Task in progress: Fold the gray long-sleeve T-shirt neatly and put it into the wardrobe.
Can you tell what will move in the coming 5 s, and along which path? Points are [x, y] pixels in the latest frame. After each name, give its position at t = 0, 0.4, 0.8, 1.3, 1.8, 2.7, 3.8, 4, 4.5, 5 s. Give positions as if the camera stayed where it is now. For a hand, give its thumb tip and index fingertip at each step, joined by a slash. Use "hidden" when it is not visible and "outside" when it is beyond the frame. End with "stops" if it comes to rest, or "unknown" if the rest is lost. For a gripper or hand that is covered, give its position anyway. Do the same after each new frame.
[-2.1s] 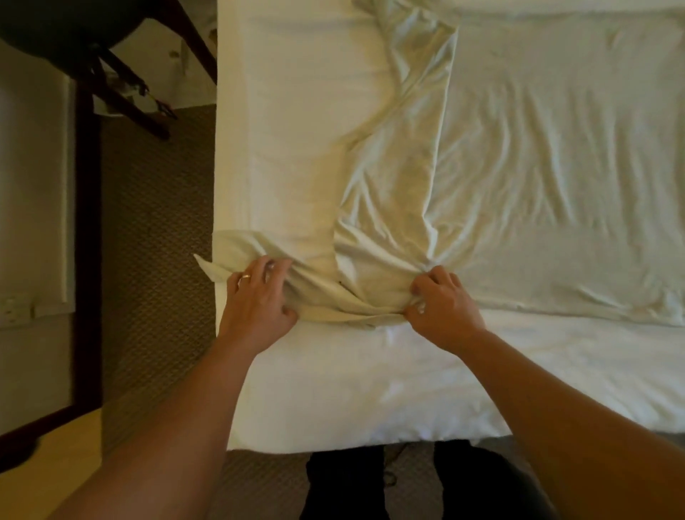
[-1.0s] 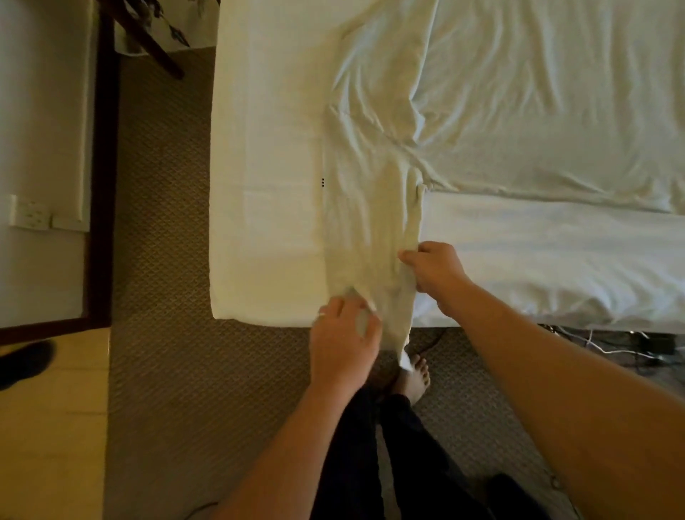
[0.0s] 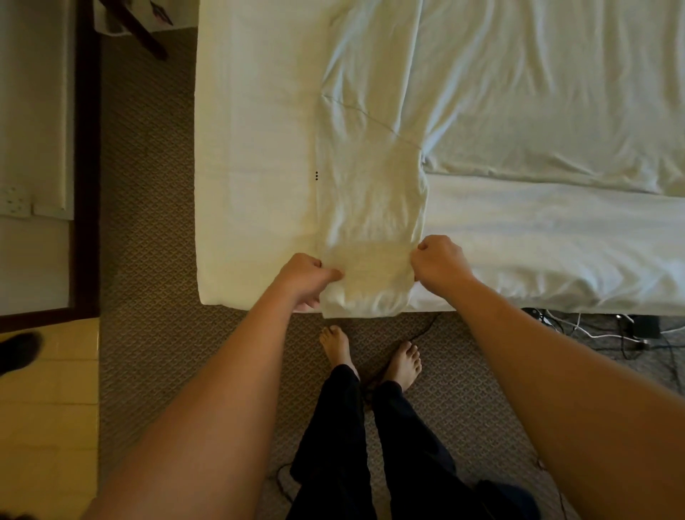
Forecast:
gray long-sleeve T-shirt: [487, 73] [490, 55] [478, 11] outside outside outside [457, 27] [463, 28] [471, 34] [472, 39]
left hand: [341, 270]/[331, 281] [331, 177]/[322, 188] [321, 67]/[321, 110] [344, 14]/[324, 24] [295, 49]/[281, 54] [287, 53]/[282, 66] [329, 206]/[330, 223] [307, 222]/[313, 236] [321, 265]/[327, 272] [320, 153]/[317, 176]
right hand: [423, 255]/[416, 263] [420, 200]/[424, 201] [403, 74]/[399, 75] outside outside outside [377, 218]/[382, 222] [390, 237]/[390, 242] [410, 281]/[407, 285] [398, 197]/[409, 211]

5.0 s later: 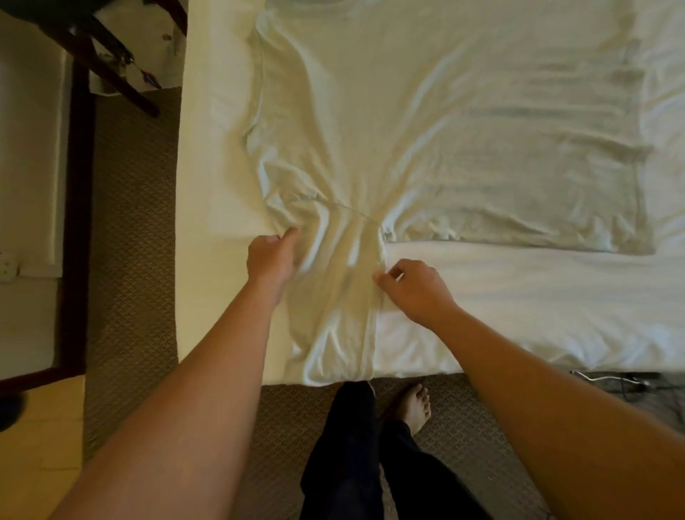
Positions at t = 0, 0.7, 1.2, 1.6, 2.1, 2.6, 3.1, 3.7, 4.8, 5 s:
gray long-sleeve T-shirt: [439, 127] [431, 101] [449, 106] [463, 99] [458, 56] [440, 59] [445, 64] [447, 65] [452, 35] [437, 35]
left hand: [298, 229]/[295, 251] [378, 243]/[366, 220] [371, 262]/[384, 248] [375, 230]/[388, 229] [384, 123]/[376, 127] [382, 69]/[374, 81] [447, 120]/[428, 97] [398, 143]/[386, 122] outside outside
right hand: [376, 271]/[389, 283] [535, 252]/[529, 221] [624, 261]/[607, 257] [617, 229]/[598, 226] [616, 119]/[610, 128] [599, 72]/[588, 79] [521, 112]/[522, 94] [525, 124]/[531, 93] [422, 113]/[424, 114] [391, 91]/[391, 99]

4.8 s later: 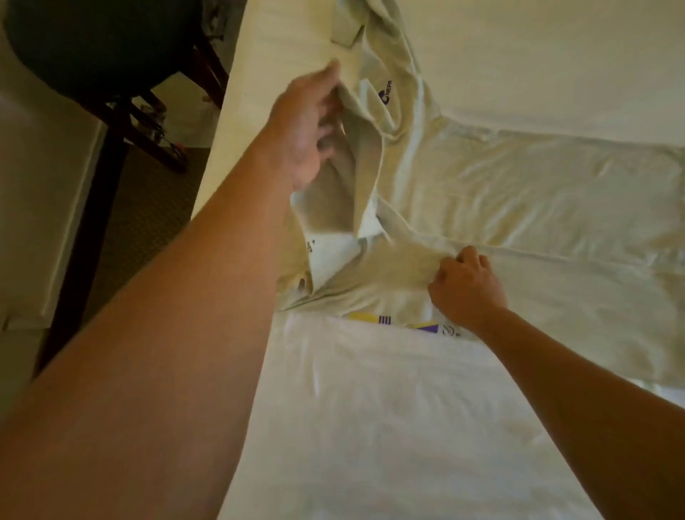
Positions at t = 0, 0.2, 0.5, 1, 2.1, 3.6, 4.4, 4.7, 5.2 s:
gray long-sleeve T-shirt: [487, 236] [470, 230] [442, 229] [426, 232] [447, 223] [441, 224] [450, 231] stops
left hand: [342, 74]/[342, 90] [297, 148]/[292, 152] [298, 262]/[286, 261] [259, 291]/[257, 298] [328, 266]/[301, 236] [320, 257]/[296, 235] [353, 242]/[357, 224] [350, 254]/[351, 232] [349, 253]/[350, 235]
right hand: [443, 282]/[446, 276] [412, 256]/[411, 262] [355, 198]/[347, 195] [312, 183]/[313, 183] [334, 133]/[313, 101] [443, 172]/[439, 163] [462, 193]/[468, 197] [498, 206]/[516, 231] [541, 203]/[535, 189]

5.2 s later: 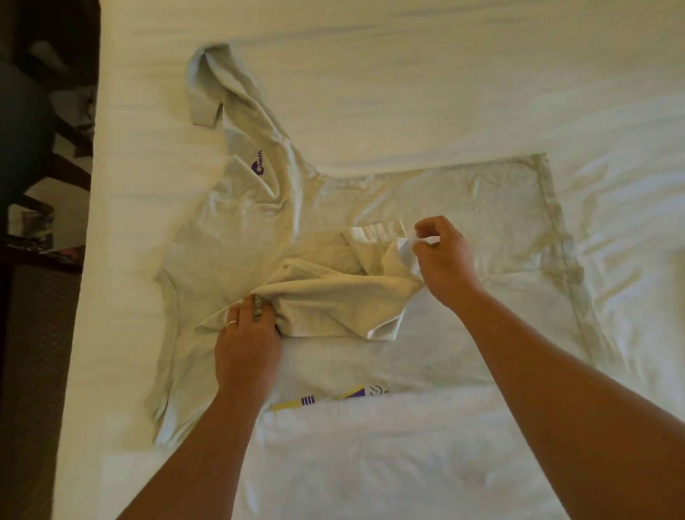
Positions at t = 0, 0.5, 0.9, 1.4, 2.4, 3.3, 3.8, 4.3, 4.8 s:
gray long-sleeve T-shirt: [353, 284] [354, 281] [358, 282] [360, 281] [372, 279] [364, 282] [360, 288] [350, 289] [352, 283]
left hand: [263, 335]/[260, 314] [263, 330]/[260, 309] [273, 327]/[277, 300] [303, 362]/[301, 340] [344, 367]/[325, 341] [362, 360]/[331, 314] [228, 352]/[214, 349] [214, 369]/[207, 351] [265, 415]/[241, 359]
right hand: [423, 243]/[415, 231] [429, 255]/[434, 252] [504, 273]/[510, 283] [544, 283]/[559, 282] [565, 291]/[565, 299] [494, 333]/[512, 295] [303, 284]/[296, 267] [290, 275]/[296, 261] [388, 381]/[383, 333]

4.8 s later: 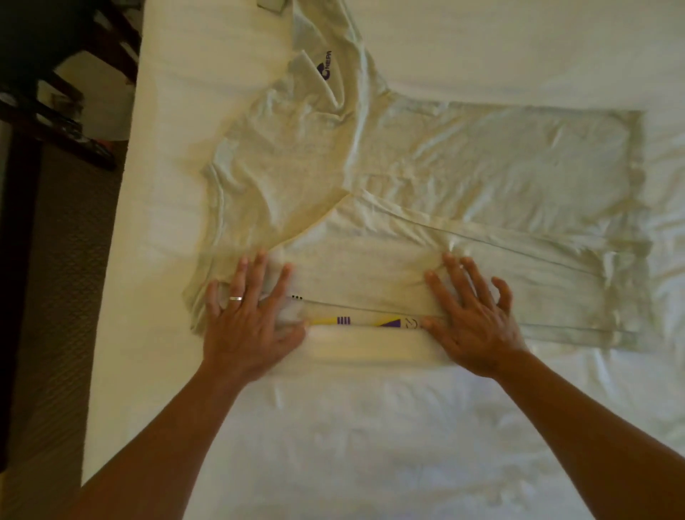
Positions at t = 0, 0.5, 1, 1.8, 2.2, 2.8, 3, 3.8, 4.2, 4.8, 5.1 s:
gray long-sleeve T-shirt: [412, 214] [417, 217] [434, 289] [421, 328] [414, 313] [438, 338] [437, 356] [422, 358] [406, 352] [411, 356] [399, 363]
left hand: [303, 326]/[285, 270] [296, 310]/[316, 275] [282, 390]/[308, 354] [359, 310]/[345, 307] [375, 215]/[392, 185] [355, 255]/[364, 252] [361, 310]/[363, 315] [455, 328]/[433, 281] [451, 344]/[430, 293] [279, 386]/[262, 343] [276, 385]/[266, 341]
right hand: [428, 319]/[431, 273] [572, 333]/[553, 297] [625, 415]/[589, 375] [580, 300]/[569, 298] [570, 228]/[562, 189] [646, 292]/[635, 279] [661, 350]/[645, 341] [543, 327]/[548, 293] [563, 332]/[593, 299] [326, 209]/[354, 189] [318, 196]/[318, 213]

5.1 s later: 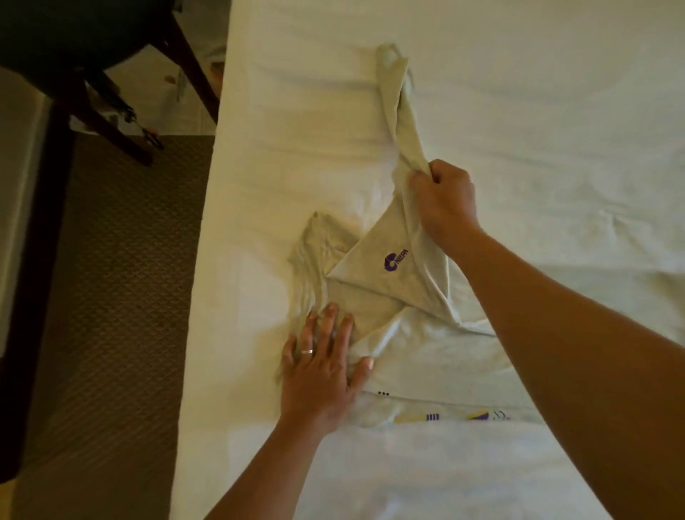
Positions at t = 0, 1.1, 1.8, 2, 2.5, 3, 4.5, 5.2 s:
gray long-sleeve T-shirt: [492, 332] [487, 409] [492, 372] [497, 374] [508, 377] [505, 365] [474, 330] [487, 343]
left hand: [367, 359]/[347, 319] [246, 428]/[263, 415] [364, 441]/[366, 450] [344, 435]/[354, 428] [358, 511]/[349, 518] [297, 331]/[300, 338] [309, 225]/[299, 229] [335, 335]/[316, 298]
right hand: [419, 179]/[421, 193] [339, 486]/[314, 483] [409, 408]/[411, 405] [422, 423]/[419, 413] [430, 473]/[434, 476] [355, 350]/[371, 345] [416, 258]/[417, 250] [422, 359]/[436, 312]

